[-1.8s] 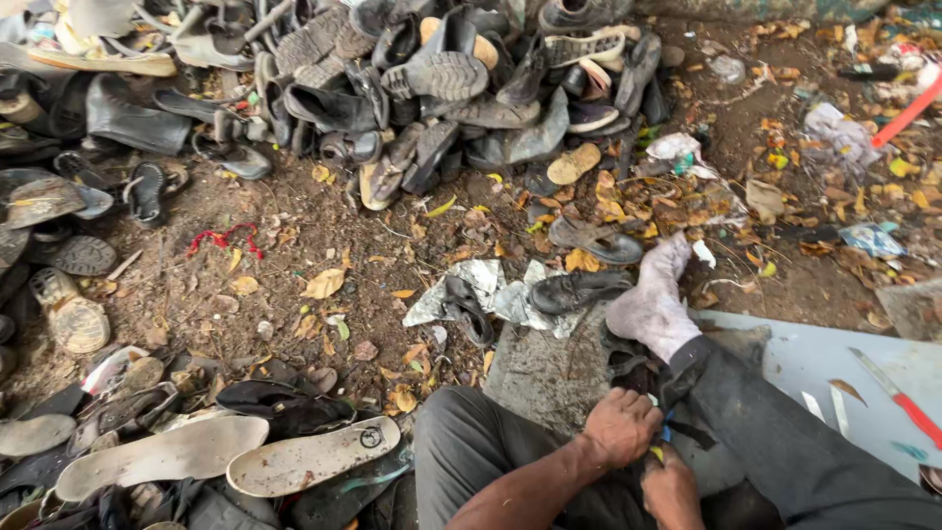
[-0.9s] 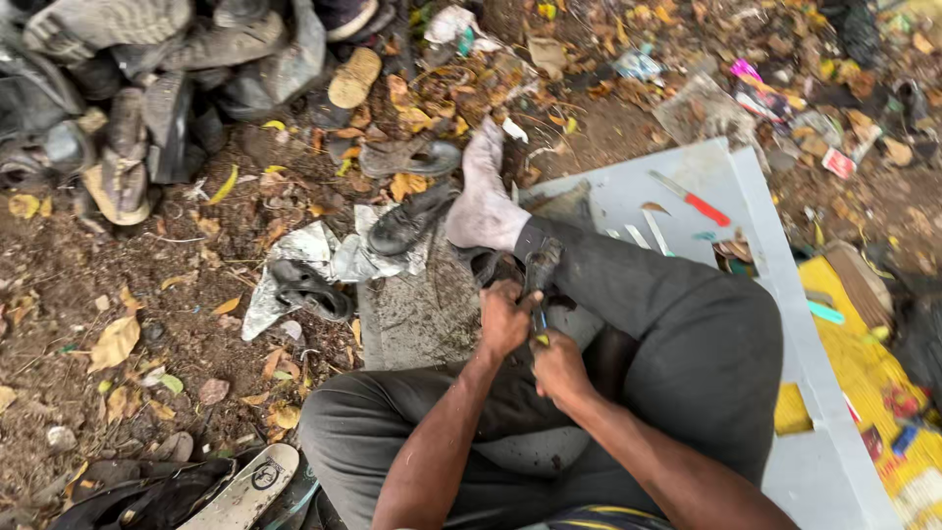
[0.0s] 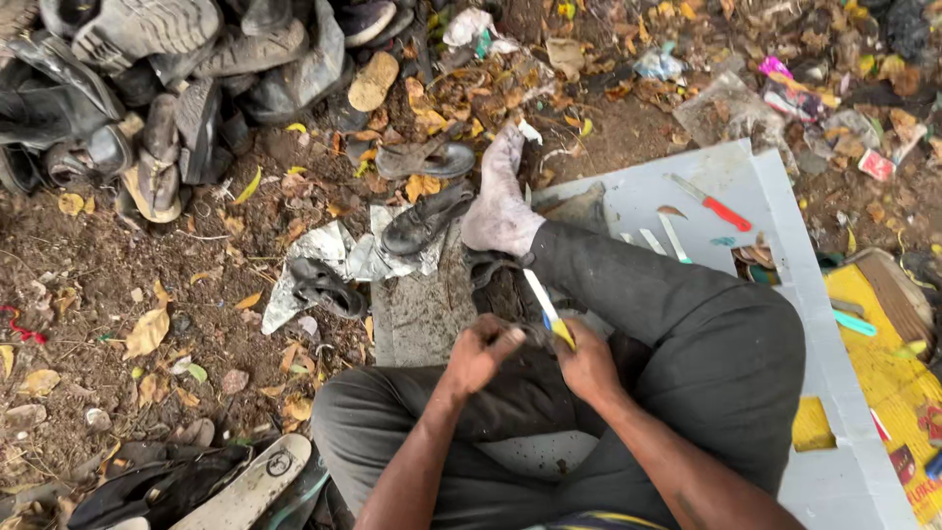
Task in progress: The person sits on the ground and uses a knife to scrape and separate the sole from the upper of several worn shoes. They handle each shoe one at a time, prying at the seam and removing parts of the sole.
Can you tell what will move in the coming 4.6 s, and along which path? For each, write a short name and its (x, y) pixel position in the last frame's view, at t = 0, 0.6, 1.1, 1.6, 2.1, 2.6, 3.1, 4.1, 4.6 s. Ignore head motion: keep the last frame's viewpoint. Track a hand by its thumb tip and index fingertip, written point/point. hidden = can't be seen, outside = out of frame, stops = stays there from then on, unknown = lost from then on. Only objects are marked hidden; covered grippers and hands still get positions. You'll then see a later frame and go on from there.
yellow-handled knife: (549, 309) (515, 285) (259, 426) (571, 290) (530, 316) (531, 323) (537, 326) (536, 290) (516, 294)
worn black shoe: (508, 299) (499, 321) (498, 323) (511, 302) (507, 286) (508, 282) (509, 273) (533, 265) (482, 291)
left hand: (522, 343)/(510, 337) (504, 390)/(508, 355) (492, 376)/(504, 349) (526, 333)/(519, 324) (517, 316)/(496, 323) (526, 306)/(519, 308) (524, 276)/(525, 281) (512, 303)/(515, 280) (514, 298)/(503, 297)
right hand: (551, 331)/(557, 316) (513, 311)/(519, 317) (262, 476)/(260, 461) (579, 309)/(570, 302) (532, 323)/(541, 334) (533, 337)/(532, 342) (540, 334)/(541, 337) (534, 315)/(539, 313) (524, 309)/(522, 305)

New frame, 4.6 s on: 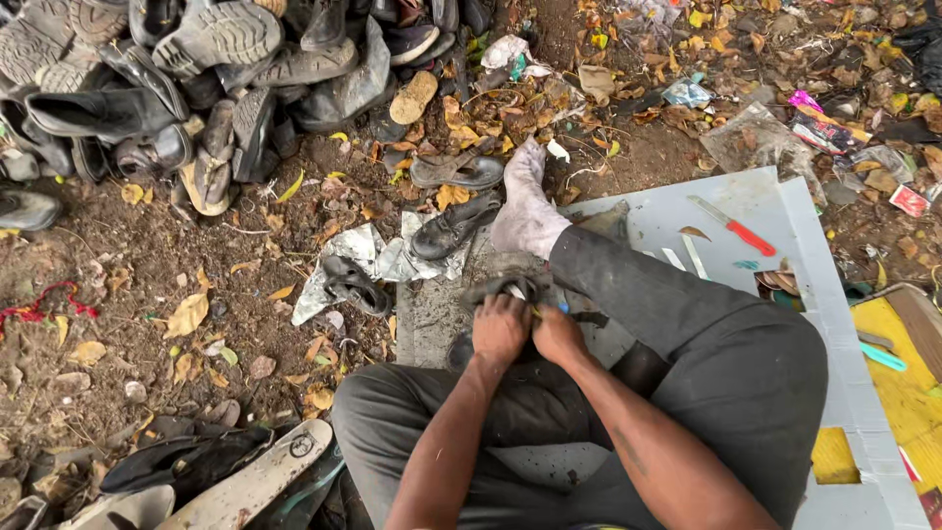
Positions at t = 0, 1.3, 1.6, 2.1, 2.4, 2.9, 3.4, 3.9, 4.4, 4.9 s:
yellow-handled knife: (530, 305) (504, 368) (513, 297) (496, 276) (521, 276) (532, 296) (491, 305) (488, 291) (500, 344) (514, 357)
worn black shoe: (497, 299) (456, 297) (455, 294) (444, 287) (451, 288) (473, 294) (465, 296) (462, 301) (460, 298) (467, 302)
left hand: (528, 308)/(518, 307) (450, 289)/(461, 301) (449, 289)/(457, 306) (441, 291)/(449, 305) (470, 294)/(470, 292) (497, 308)/(484, 297) (479, 294)/(469, 297) (472, 295)/(463, 297) (470, 294)/(462, 301) (480, 293)/(479, 295)
right hand: (537, 320)/(535, 316) (510, 377)/(516, 374) (519, 313)/(522, 305) (486, 296)/(494, 301) (483, 287)/(489, 293) (539, 321)/(532, 325) (502, 315)/(502, 308) (502, 302)/(503, 294) (503, 345)/(504, 344) (508, 357)/(512, 365)

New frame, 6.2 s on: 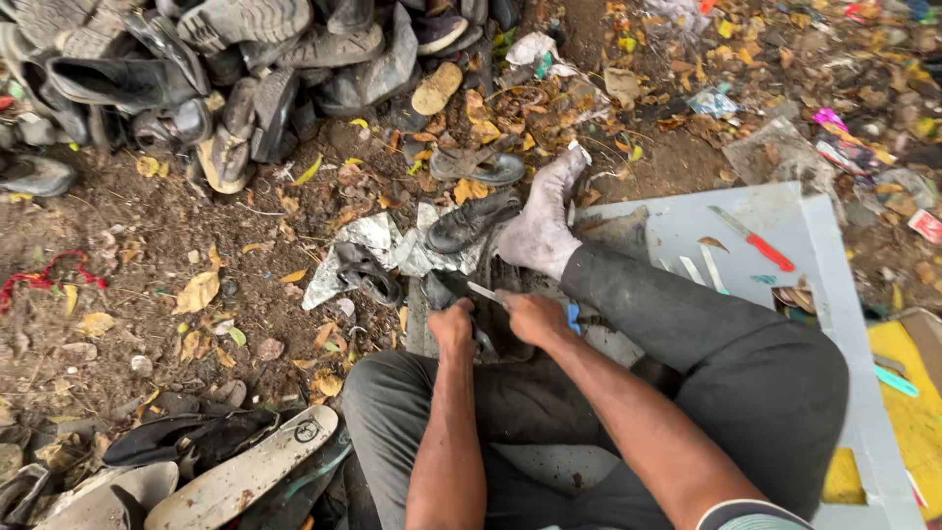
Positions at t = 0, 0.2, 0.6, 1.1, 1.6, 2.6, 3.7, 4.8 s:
yellow-handled knife: (492, 296) (502, 329) (538, 345) (587, 380) (576, 349) (571, 336) (576, 330) (517, 302)
worn black shoe: (468, 306) (463, 309) (473, 317) (411, 329) (516, 327) hidden hidden hidden
small worn black strap shoe: (368, 272) (368, 272) (368, 272) (368, 272) (368, 272) (368, 272) (467, 298) (499, 293)
left hand: (469, 296)/(458, 291) (469, 301)/(457, 298) (488, 326)/(472, 313) (452, 340)/(433, 331) (364, 400)/(358, 402) (355, 278)/(337, 280) (464, 335)/(467, 316) (496, 308)/(496, 295)
right hand: (514, 304)/(499, 288) (518, 336)/(505, 328) (560, 358)/(549, 354) (608, 386)/(588, 373) (596, 365)/(586, 341) (590, 356)/(585, 332) (586, 347)/(583, 322) (528, 318)/(519, 295)

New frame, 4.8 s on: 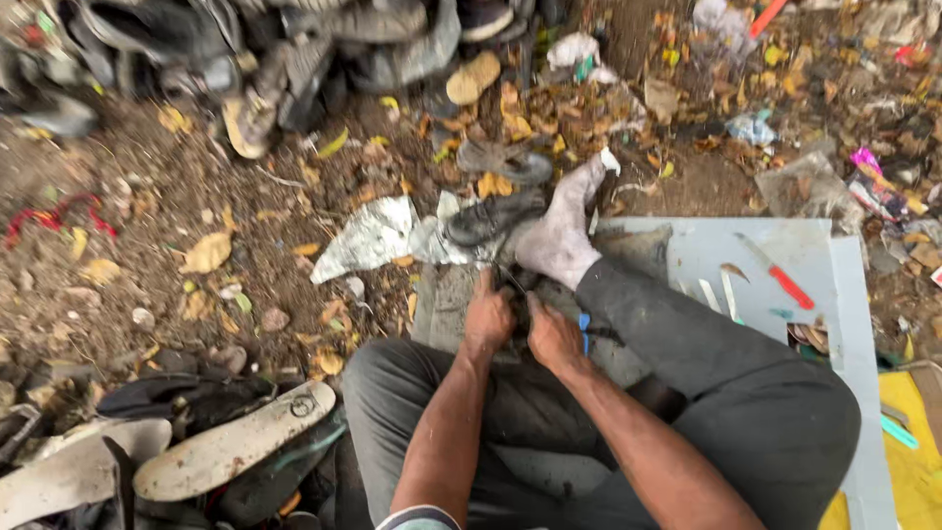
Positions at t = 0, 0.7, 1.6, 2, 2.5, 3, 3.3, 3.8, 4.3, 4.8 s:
yellow-handled knife: (531, 303) (532, 318) (521, 336) (530, 357) (549, 341) (541, 309) (557, 345) (558, 335) (557, 319) (562, 347)
small worn black strap shoe: (512, 291) (512, 293) (518, 294) (521, 292) (537, 285) (536, 282) (534, 282) (541, 290) (545, 285) (559, 295)
left hand: (509, 306)/(510, 293) (513, 301)/(509, 293) (511, 299)/(504, 292) (524, 310)/(507, 279) (535, 304)/(531, 303) (555, 299)/(536, 312) (551, 292)/(549, 297) (543, 277)/(543, 280) (553, 286)/(555, 285) (548, 309)/(549, 313)
right hand: (540, 321)/(534, 296) (541, 333)/(539, 316) (523, 348)/(519, 341) (529, 359)/(530, 349) (549, 346)/(547, 341) (555, 333)/(551, 328) (561, 355)/(558, 351) (557, 349)/(554, 346) (555, 348)/(552, 343) (555, 356)/(550, 362)

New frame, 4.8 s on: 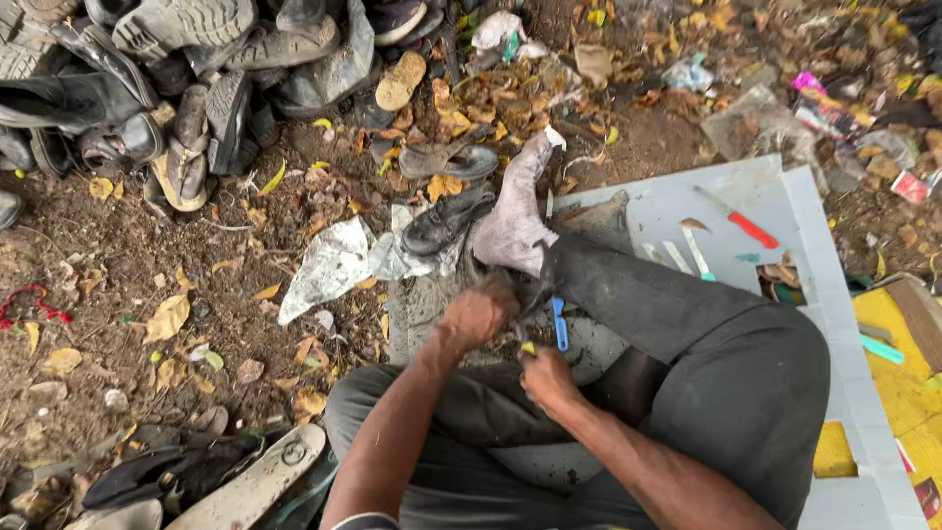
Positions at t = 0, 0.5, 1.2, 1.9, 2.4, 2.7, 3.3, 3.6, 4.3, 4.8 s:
yellow-handled knife: (525, 343) (511, 351) (510, 340) (528, 321) (510, 316) (505, 318) (503, 378) (508, 364) (514, 333) (519, 330)
small worn black strap shoe: (512, 291) (505, 288) (513, 291) (513, 294) (503, 284) (494, 288) (479, 314) (463, 297) stops
left hand: (504, 308)/(506, 312) (512, 304)/(512, 299) (499, 314)/(513, 294) (507, 299)/(499, 294) (494, 298)/(490, 296) (489, 299)/(486, 297) (475, 294)/(470, 291) (480, 308)/(460, 307) (495, 323)/(477, 313) (483, 304)/(478, 303)
right hand: (520, 353)/(517, 360) (507, 361)/(505, 371) (498, 348)/(497, 355) (533, 324)/(540, 338) (507, 328)/(516, 333) (503, 334)/(515, 348) (501, 370)/(513, 380) (510, 370)/(518, 382) (519, 344)/(528, 349) (525, 340)/(526, 330)

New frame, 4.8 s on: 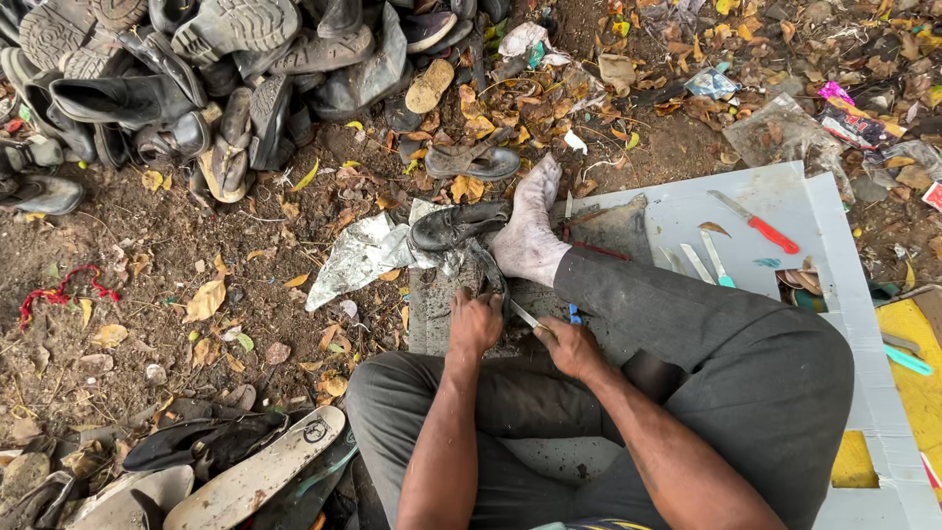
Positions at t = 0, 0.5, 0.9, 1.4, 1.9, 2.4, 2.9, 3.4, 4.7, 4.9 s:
yellow-handled knife: (531, 319) (528, 317) (526, 314) (524, 325) (512, 355) (514, 350) (482, 290) (509, 329) (555, 302) (549, 304)
small worn black strap shoe: (480, 283) (489, 272) (497, 284) (499, 280) (493, 282) (486, 286) (465, 287) (466, 292) (500, 306) (468, 321)
left hand: (498, 293)/(493, 293) (509, 309)/(502, 289) (517, 301)/(510, 303) (517, 294)/(513, 298) (499, 282)/(494, 283) (495, 285)/(482, 288) (485, 307)/(463, 300) (481, 313)/(455, 306) (505, 309)/(500, 321) (458, 357)/(444, 336)
right hand: (537, 329)/(539, 320) (530, 320)/(535, 329) (523, 314)/(528, 317) (525, 339)/(523, 345) (502, 351)/(505, 359) (510, 353)/(508, 357) (508, 309)/(493, 288) (528, 341)/(524, 337) (561, 330)/(565, 307) (555, 329)/(556, 305)

